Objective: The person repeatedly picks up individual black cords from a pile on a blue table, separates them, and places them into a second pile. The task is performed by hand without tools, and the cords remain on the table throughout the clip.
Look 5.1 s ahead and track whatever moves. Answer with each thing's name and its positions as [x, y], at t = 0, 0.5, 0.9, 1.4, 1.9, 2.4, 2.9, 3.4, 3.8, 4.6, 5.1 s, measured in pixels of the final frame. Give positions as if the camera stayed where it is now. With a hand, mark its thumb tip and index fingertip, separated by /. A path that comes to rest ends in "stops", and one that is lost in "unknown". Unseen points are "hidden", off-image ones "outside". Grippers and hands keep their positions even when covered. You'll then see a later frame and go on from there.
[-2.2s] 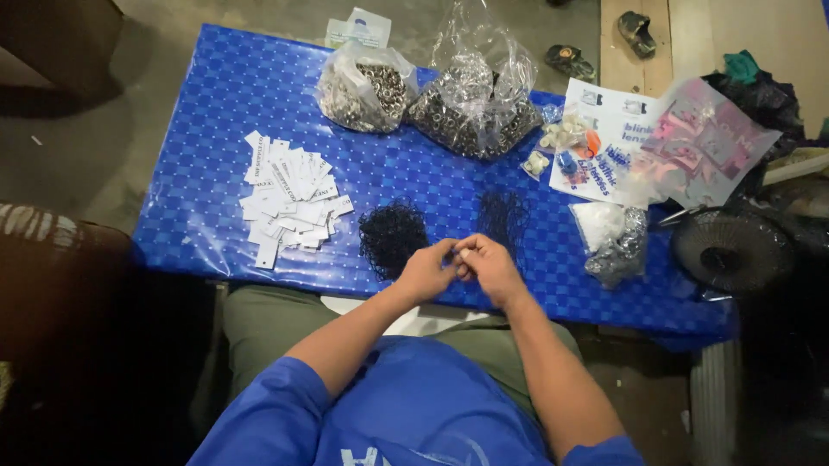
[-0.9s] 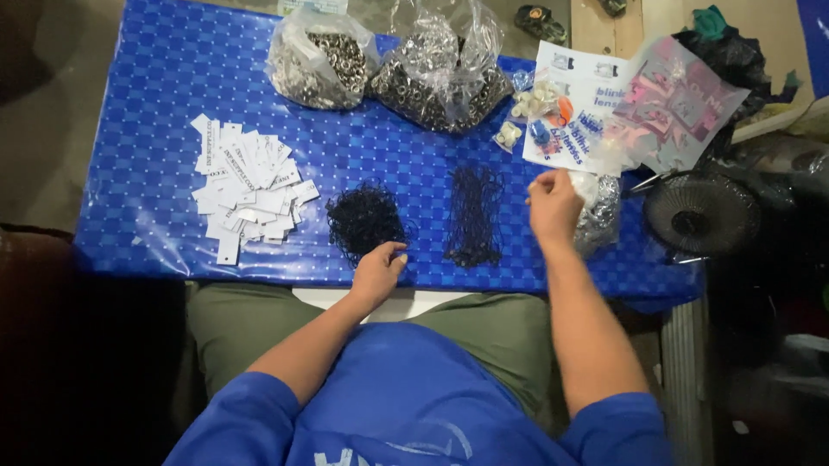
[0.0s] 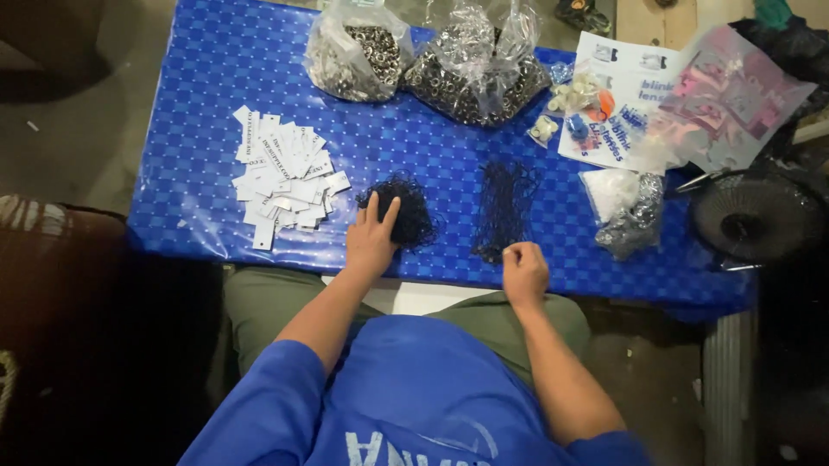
tangled bundle of black cords: [400, 214] [417, 201] [444, 194] [435, 184] [403, 153] [412, 146] [405, 158] [386, 215] stops
left hand: [395, 247]/[395, 201] [407, 198]/[409, 187] [430, 199]/[439, 182] [419, 188]/[431, 170] [392, 156]/[395, 137] [403, 155]/[407, 133] [400, 163]/[403, 141] [380, 249]/[368, 212] [397, 258]/[387, 218] [452, 248]/[455, 222] [447, 242]/[446, 241]
right hand: [511, 252]/[511, 255] [449, 271]/[450, 269] [438, 239]/[452, 231] [440, 232]/[432, 246] [437, 255]/[431, 257] [439, 228]/[439, 209] [420, 225]/[424, 216] [422, 216]/[420, 218] [438, 241]/[438, 240] [456, 235]/[461, 220] [445, 256]/[444, 244]

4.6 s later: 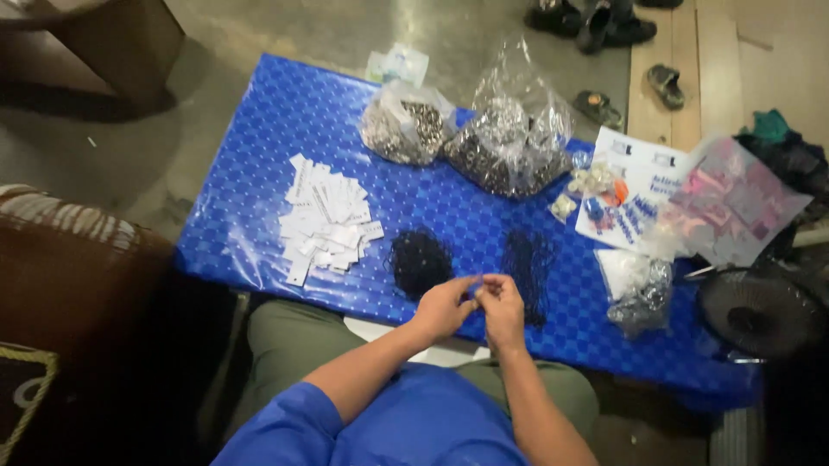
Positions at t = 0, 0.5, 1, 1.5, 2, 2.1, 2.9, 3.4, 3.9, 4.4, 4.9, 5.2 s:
single black cord: [474, 293] [470, 304] [472, 311] [478, 302] [506, 299] [506, 299] [512, 304] [529, 270] [516, 279] [511, 284] hidden hidden
left hand: [475, 305]/[479, 281] [471, 299]/[470, 298] [462, 314]/[472, 307] [453, 300]/[457, 298] [441, 307]/[443, 311] [444, 309]/[443, 311] [435, 295]/[442, 271] [420, 318]/[422, 289] [421, 319]/[423, 292] [420, 317]/[424, 291] [414, 324]/[422, 294] [417, 318]/[422, 299]
right hand: [480, 293]/[485, 280] [468, 313]/[467, 300] [470, 322]/[463, 299] [489, 303]/[486, 300] [523, 297]/[515, 289] [523, 298]/[514, 290] [523, 301]/[511, 296] [532, 263]/[533, 262] [519, 265]/[523, 264] [499, 301]/[502, 305] [443, 294]/[443, 265] [441, 294]/[440, 283]

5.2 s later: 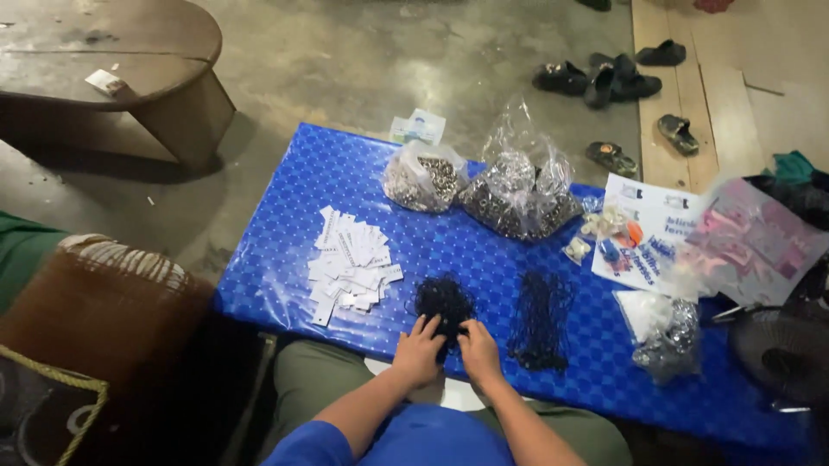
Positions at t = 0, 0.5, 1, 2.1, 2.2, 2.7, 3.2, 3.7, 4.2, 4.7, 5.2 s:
single black cord: hidden hidden hidden hidden hidden hidden hidden [410, 283] [407, 297] [447, 340] [451, 345]
left hand: [438, 360]/[443, 341] [437, 345]/[450, 316] [443, 319]/[441, 318] [461, 332]/[467, 324] [462, 331]/[468, 324] [455, 329]/[461, 322] [449, 330]/[452, 325] [409, 296]/[408, 276] [406, 308]/[403, 307] [444, 337]/[447, 340] [450, 344]/[454, 319]
right hand: [462, 336]/[460, 326] [457, 344]/[458, 342] [476, 329]/[473, 323] [491, 325]/[489, 326] [492, 326]/[490, 326] [467, 338]/[468, 327] [477, 338]/[476, 340] [452, 365]/[459, 331] [452, 354]/[456, 323] [448, 350]/[451, 345] [453, 346]/[455, 346]

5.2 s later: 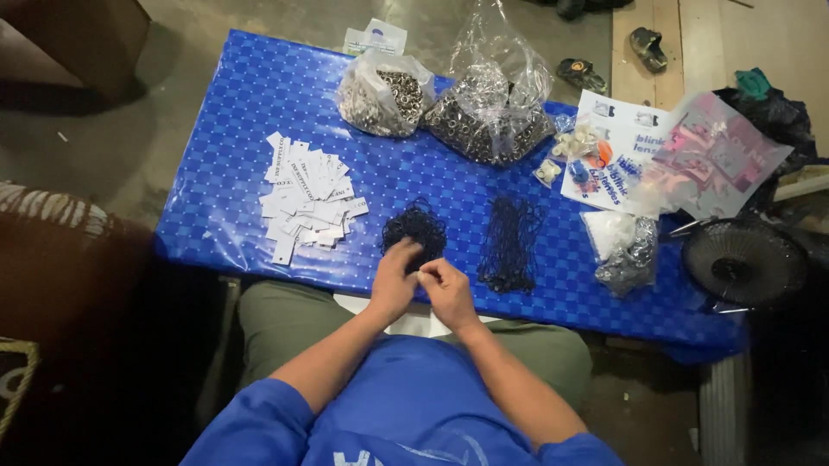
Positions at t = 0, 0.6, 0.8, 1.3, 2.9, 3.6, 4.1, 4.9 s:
single black cord: [418, 273] [504, 214] [524, 199] [503, 241] hidden hidden hidden hidden
single black cord: hidden hidden hidden hidden hidden hidden [430, 255] [485, 229]
left hand: [417, 272]/[420, 246] [413, 270]/[411, 260] stops
right hand: [420, 274]/[422, 274] [509, 196]/[510, 195] [529, 177]/[531, 174] [502, 250]/[503, 246] [482, 264]/[486, 258] [417, 295]/[407, 274] [436, 251]/[436, 252] [489, 221]/[483, 220]

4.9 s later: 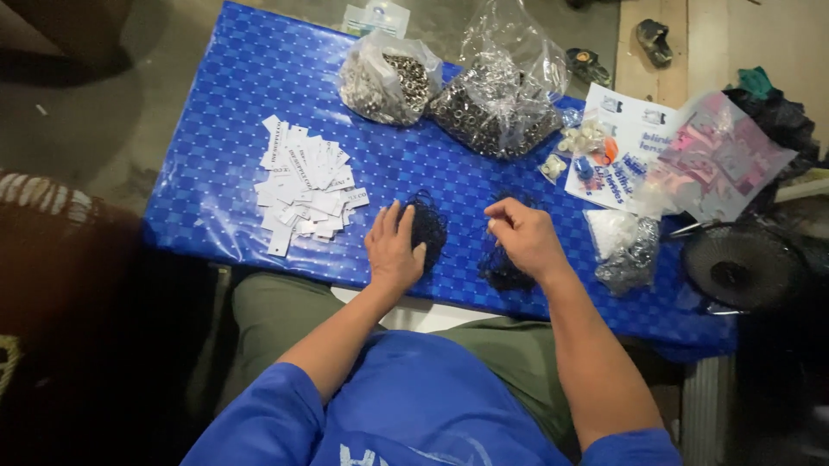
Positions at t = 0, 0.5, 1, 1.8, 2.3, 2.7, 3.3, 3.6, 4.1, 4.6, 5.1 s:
single black cord: [488, 229] [541, 203] [506, 247] hidden hidden hidden hidden hidden hidden hidden hidden
single black cord: hidden hidden hidden hidden hidden hidden hidden [415, 243] [433, 252] [449, 256] [500, 239]
left hand: [420, 249]/[410, 212] [407, 276]/[408, 242] [407, 273]/[408, 242] [407, 239]/[410, 235] [431, 209]/[436, 205] [424, 230]/[418, 226] [427, 222]/[424, 217] [414, 237]/[415, 234] [427, 251]/[434, 242] [411, 245]/[411, 226] [429, 249]/[431, 250]
right hand: [494, 222]/[487, 220] [546, 187]/[545, 182] [507, 257]/[509, 254] [439, 293]/[440, 289] [445, 289]/[446, 287] [444, 291]/[446, 286] [443, 291]/[446, 286] [444, 291]/[445, 286] [439, 257]/[438, 249] [454, 247]/[455, 246] [507, 225]/[504, 223]

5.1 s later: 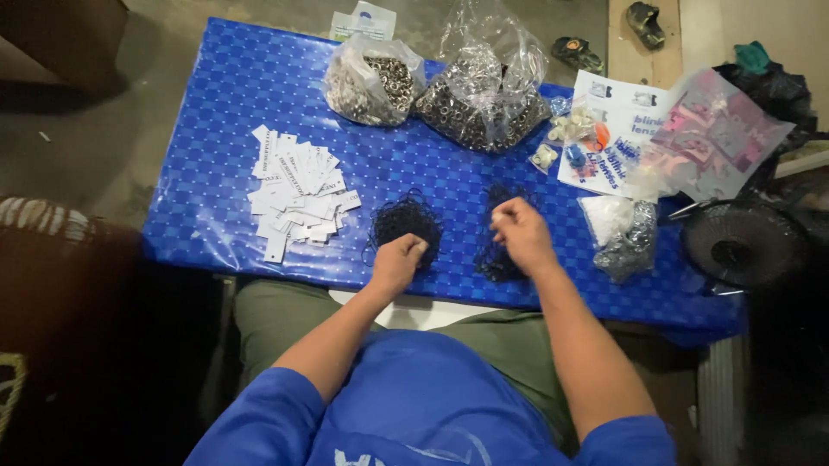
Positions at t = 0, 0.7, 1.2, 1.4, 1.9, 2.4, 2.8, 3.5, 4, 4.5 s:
single black cord: [492, 230] [530, 216] [508, 247] hidden hidden hidden hidden hidden hidden hidden
single black cord: hidden hidden hidden hidden hidden hidden [437, 240] [445, 245] [505, 217] [525, 207]
left hand: [423, 245]/[426, 246] [414, 254]/[412, 247] [408, 255]/[403, 236] [404, 252]/[400, 233] [402, 247]/[401, 241] [416, 235]/[415, 230] [428, 237]/[425, 234] [409, 239]/[409, 219] [432, 255]/[435, 255] [426, 260]/[426, 251]
right hand: [499, 216]/[496, 214] [538, 199]/[539, 196] [508, 265]/[507, 260] [501, 265]/[503, 258] [446, 275]/[447, 270] [444, 260]/[441, 256] [446, 245]/[442, 236] [450, 234]/[447, 237] [513, 199]/[505, 198] [534, 181]/[533, 173]

